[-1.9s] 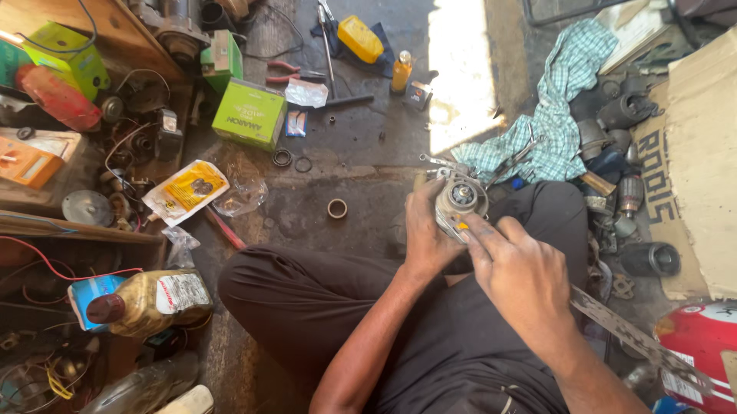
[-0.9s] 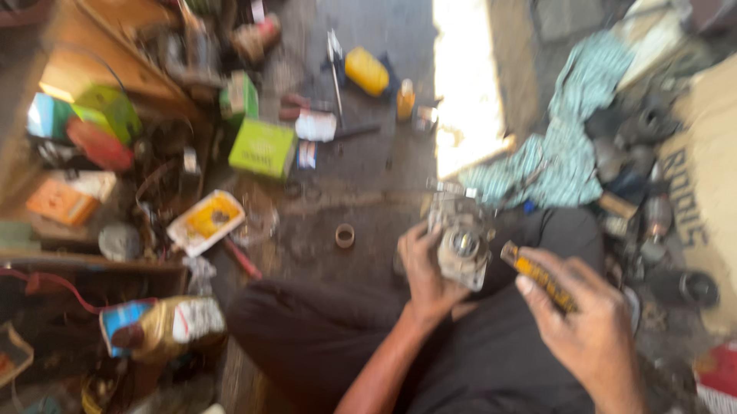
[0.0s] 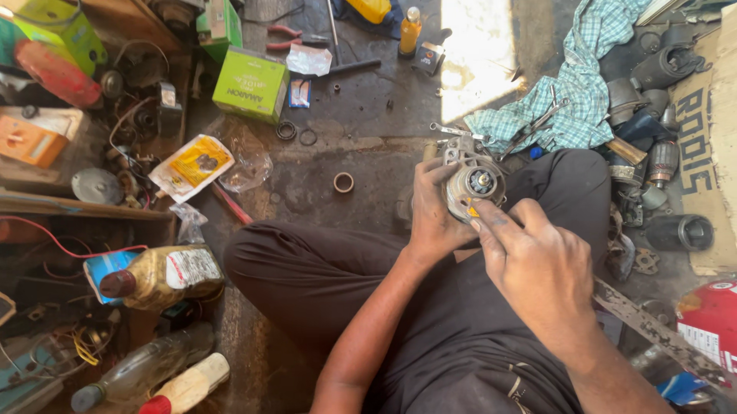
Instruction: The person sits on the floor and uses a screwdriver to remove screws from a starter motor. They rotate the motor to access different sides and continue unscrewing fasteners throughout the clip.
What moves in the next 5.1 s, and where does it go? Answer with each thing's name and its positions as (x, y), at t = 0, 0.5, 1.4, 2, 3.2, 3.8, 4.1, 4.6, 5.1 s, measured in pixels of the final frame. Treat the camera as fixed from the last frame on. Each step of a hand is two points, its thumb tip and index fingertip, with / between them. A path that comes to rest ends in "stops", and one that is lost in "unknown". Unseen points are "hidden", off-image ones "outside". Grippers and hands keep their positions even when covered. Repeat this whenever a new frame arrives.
grey metal starter motor: (473, 184) (475, 185) (467, 183) (467, 183) (473, 186) (473, 183) (471, 181) (459, 175) (487, 206)
long hacksaw blade with yellow end: (605, 294) (601, 304) (600, 306) (598, 298) (594, 307) (579, 307) (579, 297) (550, 158) (653, 174)
left hand: (495, 217)/(450, 164) (493, 216)/(450, 167) (491, 208)/(442, 167) (487, 204)/(442, 166) (484, 205)/(443, 169) (484, 203)/(424, 167) (483, 198)/(420, 162) (469, 218)/(428, 132) (484, 254)/(470, 157)
right hand: (482, 231)/(479, 208) (480, 234)/(480, 208) (480, 239)/(482, 215) (473, 231)/(474, 208) (469, 229)/(470, 208) (466, 229)/(469, 208) (465, 227)/(470, 203) (522, 159)/(525, 131) (521, 180)/(512, 157)

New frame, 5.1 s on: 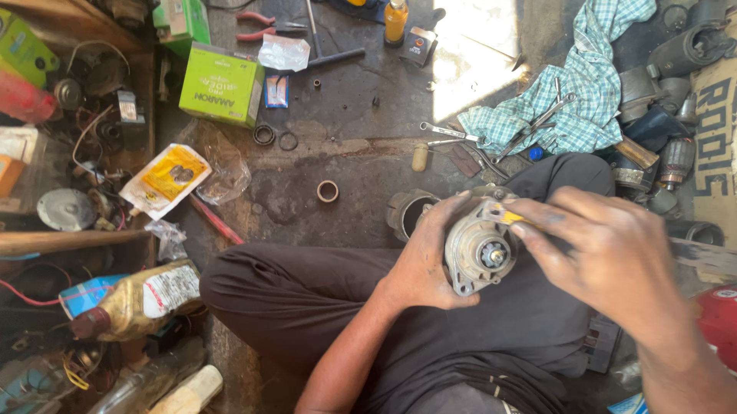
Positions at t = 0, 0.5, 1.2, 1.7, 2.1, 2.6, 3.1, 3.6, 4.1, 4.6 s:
long hacksaw blade with yellow end: (679, 251) (668, 266) (667, 265) (679, 270) (674, 265) (678, 272) (665, 273) (679, 282) (681, 279) (675, 271)
left hand: (475, 296)/(462, 192) (474, 296)/(469, 213) (474, 296)/(474, 215) (475, 297)/(470, 214) (474, 294)/(476, 216) (472, 294)/(467, 207) (473, 295)/(474, 214) (474, 299)/(476, 216) stops
right hand: (519, 232)/(510, 203) (518, 243)/(512, 215) (523, 247)/(517, 217) (527, 242)/(524, 216) (524, 243)/(517, 213) (526, 241)/(520, 215) (522, 245)/(518, 219) (529, 245)/(526, 220) (523, 242)/(522, 216) (526, 245)/(520, 213)

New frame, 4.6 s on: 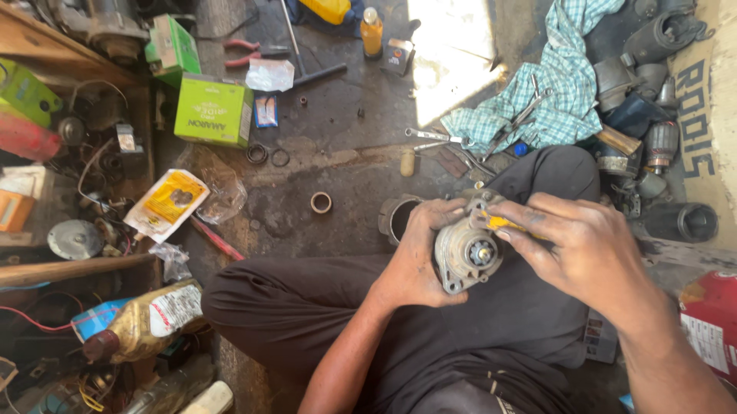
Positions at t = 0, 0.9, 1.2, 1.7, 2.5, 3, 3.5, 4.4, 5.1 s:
grey metal starter motor: (469, 248) (470, 245) (469, 244) (470, 246) (470, 245) (470, 247) (470, 236) (472, 242) (456, 233)
long hacksaw blade with yellow end: (651, 248) (650, 203) (649, 189) (645, 182) (614, 155) (589, 152) (528, 282) (628, 386) (604, 372)
left hand: (467, 292)/(461, 214) (466, 286)/(459, 210) (466, 286)/(459, 210) (465, 286)/(458, 210) (466, 284)/(454, 206) (465, 284)/(457, 206) (465, 284)/(457, 203) (474, 282)/(456, 208) (482, 277)/(432, 205)
right hand: (508, 235)/(500, 205) (505, 231)/(489, 201) (500, 231)/(486, 202) (497, 229)/(482, 204) (481, 231)/(455, 205) (467, 231)/(449, 212) (498, 286)/(500, 258) (489, 302)/(495, 284) (467, 292)/(481, 281)

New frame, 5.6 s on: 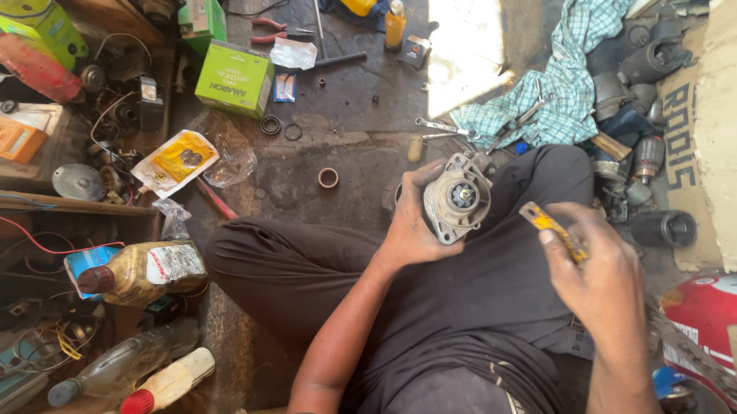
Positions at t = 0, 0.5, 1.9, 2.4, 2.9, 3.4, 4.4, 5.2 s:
grey metal starter motor: (458, 198) (449, 196) (454, 195) (453, 200) (438, 187) stops
long hacksaw blade with yellow end: (651, 316) (627, 287) (614, 298) (657, 290) (646, 213) (623, 157) (619, 143) (623, 140)
left hand: (464, 238)/(436, 169) (456, 232)/(428, 168) (474, 240)/(433, 171) (462, 245)/(431, 171) (423, 229)/(430, 155) (468, 203)/(442, 155) (468, 204)/(436, 155) (463, 207)/(433, 156)
right hand: (545, 225)/(557, 202) (512, 208)/(510, 185) (506, 215)/(508, 186) (526, 222)/(523, 200) (517, 189)/(518, 163) (507, 185)/(487, 165) (512, 184)/(495, 169) (506, 187)/(493, 167)

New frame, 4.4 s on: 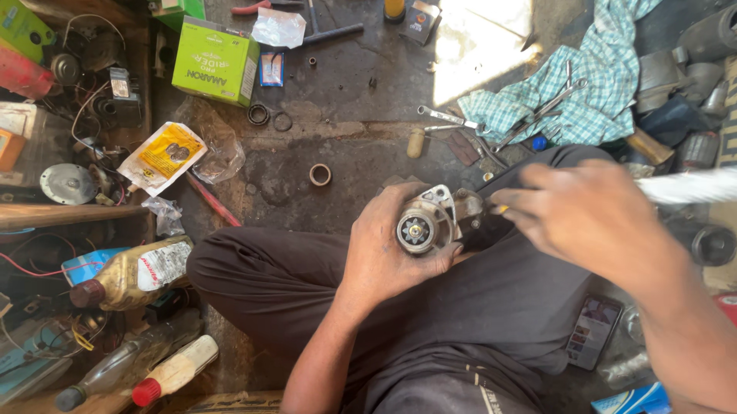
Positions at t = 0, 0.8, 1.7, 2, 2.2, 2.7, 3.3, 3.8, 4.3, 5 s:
long hacksaw blade with yellow end: (651, 190) (655, 193) (643, 188) (643, 189) (631, 194) (631, 189) (640, 193) (622, 182) (627, 194) (616, 195)
right hand: (511, 219)/(495, 196) (503, 225)/(492, 198) (493, 229)/(477, 203) (494, 231)/(477, 206) (492, 230)/(479, 204) (490, 224)/(478, 200) (493, 222)/(482, 197) (482, 230)/(465, 206) (482, 234)/(462, 210) (481, 232)/(454, 208)

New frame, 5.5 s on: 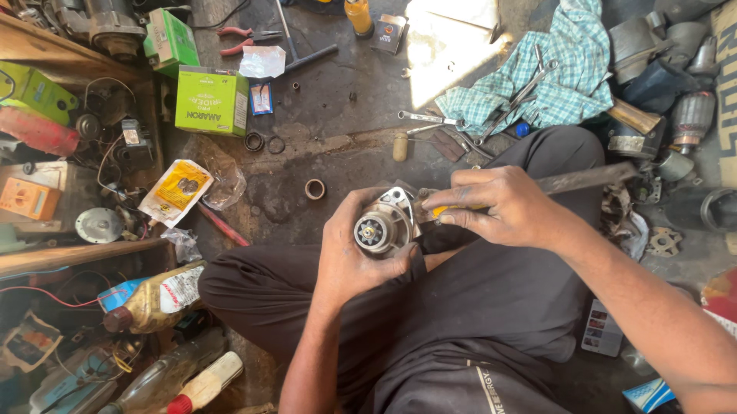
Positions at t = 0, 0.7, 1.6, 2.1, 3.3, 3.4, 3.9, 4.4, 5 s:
grey metal starter motor: (388, 224) (392, 217) (390, 215) (395, 213) (423, 253) (426, 252) (402, 208) (414, 198) (425, 204)
long hacksaw blade with yellow end: (547, 185) (566, 293) (512, 299) (456, 198) (514, 227) (519, 230) hidden hidden hidden
left hand: (412, 249)/(387, 190) (415, 243)/(386, 188) (411, 240)/(386, 186) (417, 250)/(380, 179) (405, 332)/(402, 237) (384, 250)/(417, 214) (344, 281)/(328, 229) (392, 229)/(371, 145) (365, 165)/(385, 155)
right hand: (447, 224)/(429, 204) (444, 233)/(440, 217) (425, 229)/(424, 201) (455, 208)/(460, 183) (489, 300)/(484, 224) (483, 277)/(477, 228) (423, 253)/(446, 196) (436, 205)/(437, 151) (448, 159)/(464, 149)

